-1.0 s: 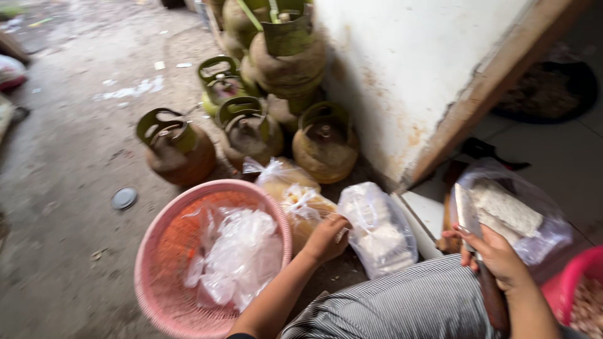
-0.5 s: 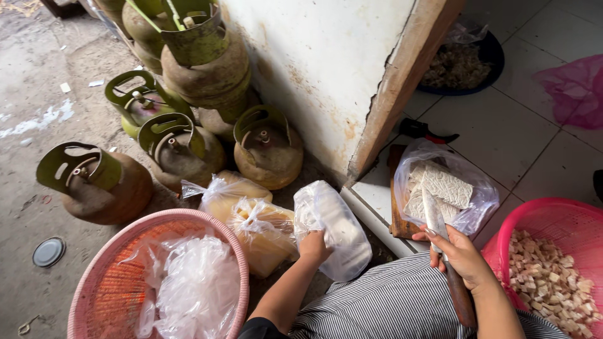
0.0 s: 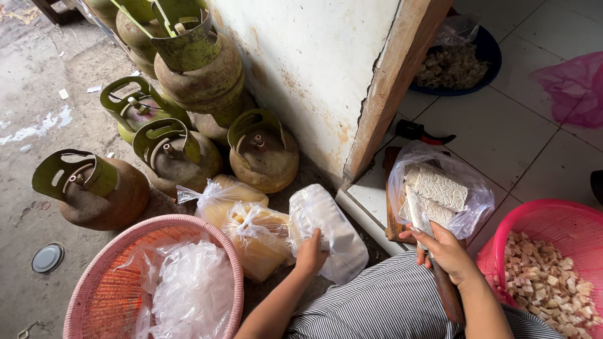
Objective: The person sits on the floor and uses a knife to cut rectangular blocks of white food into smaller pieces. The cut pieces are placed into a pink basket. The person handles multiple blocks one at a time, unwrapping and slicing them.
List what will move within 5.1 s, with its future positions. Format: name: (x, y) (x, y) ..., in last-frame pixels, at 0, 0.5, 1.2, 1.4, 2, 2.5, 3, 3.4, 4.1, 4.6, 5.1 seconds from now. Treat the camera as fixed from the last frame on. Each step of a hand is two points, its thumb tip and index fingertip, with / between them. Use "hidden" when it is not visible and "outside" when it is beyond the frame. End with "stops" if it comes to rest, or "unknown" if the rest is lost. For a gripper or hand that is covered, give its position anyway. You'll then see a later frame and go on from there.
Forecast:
wooden-handled knife: (432, 252) (403, 248) (437, 279) (423, 275) (454, 310) outside outside outside (399, 324) (458, 322) (450, 334)
plastic-wrapped white tempeh block: (315, 231) (340, 254) (395, 258) (382, 252) (370, 266) (379, 261) (353, 239) (355, 263) (371, 275) (400, 294) (396, 297)
left hand: (330, 249)/(321, 228) (339, 248)/(331, 216) (361, 244)/(368, 245) (358, 223)/(361, 229) (380, 243)/(382, 237) (387, 247)/(398, 239) (342, 211)/(353, 206) (347, 222)/(348, 220) (381, 235)/(381, 233) (408, 269)/(424, 254) (404, 260)/(407, 264)
right hand: (414, 228)/(408, 228) (380, 249)/(380, 233) (417, 265)/(416, 274) (398, 272)/(402, 271) (427, 306)/(421, 283) (412, 274)/(416, 269) (460, 288)/(458, 275) (393, 288)/(399, 263) (388, 318)/(393, 313) (424, 315)/(429, 319) (416, 323)/(427, 328)

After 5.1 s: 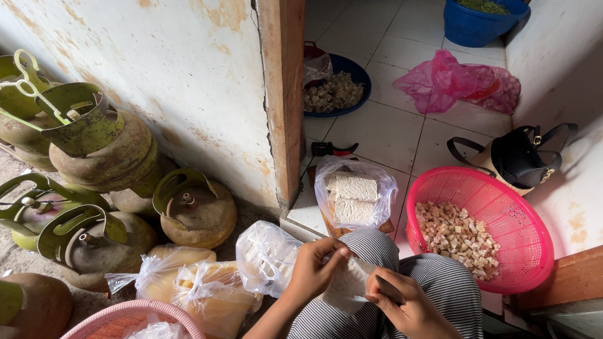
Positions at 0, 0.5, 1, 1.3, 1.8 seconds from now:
wooden-handled knife: (394, 293) (406, 273) (408, 268) (406, 273) hidden
plastic-wrapped white tempeh block: (347, 283) (350, 269) (362, 278) (364, 289) (382, 309)
left hand: (343, 249)/(347, 252) (316, 236)/(323, 242) (339, 246)/(347, 249) (338, 255)/(345, 258) (354, 264)/(360, 271)
right hand: (368, 297)/(377, 297) (376, 278)/(384, 274) (388, 261)/(384, 262) (390, 268)/(391, 264) (390, 317)/(390, 292)

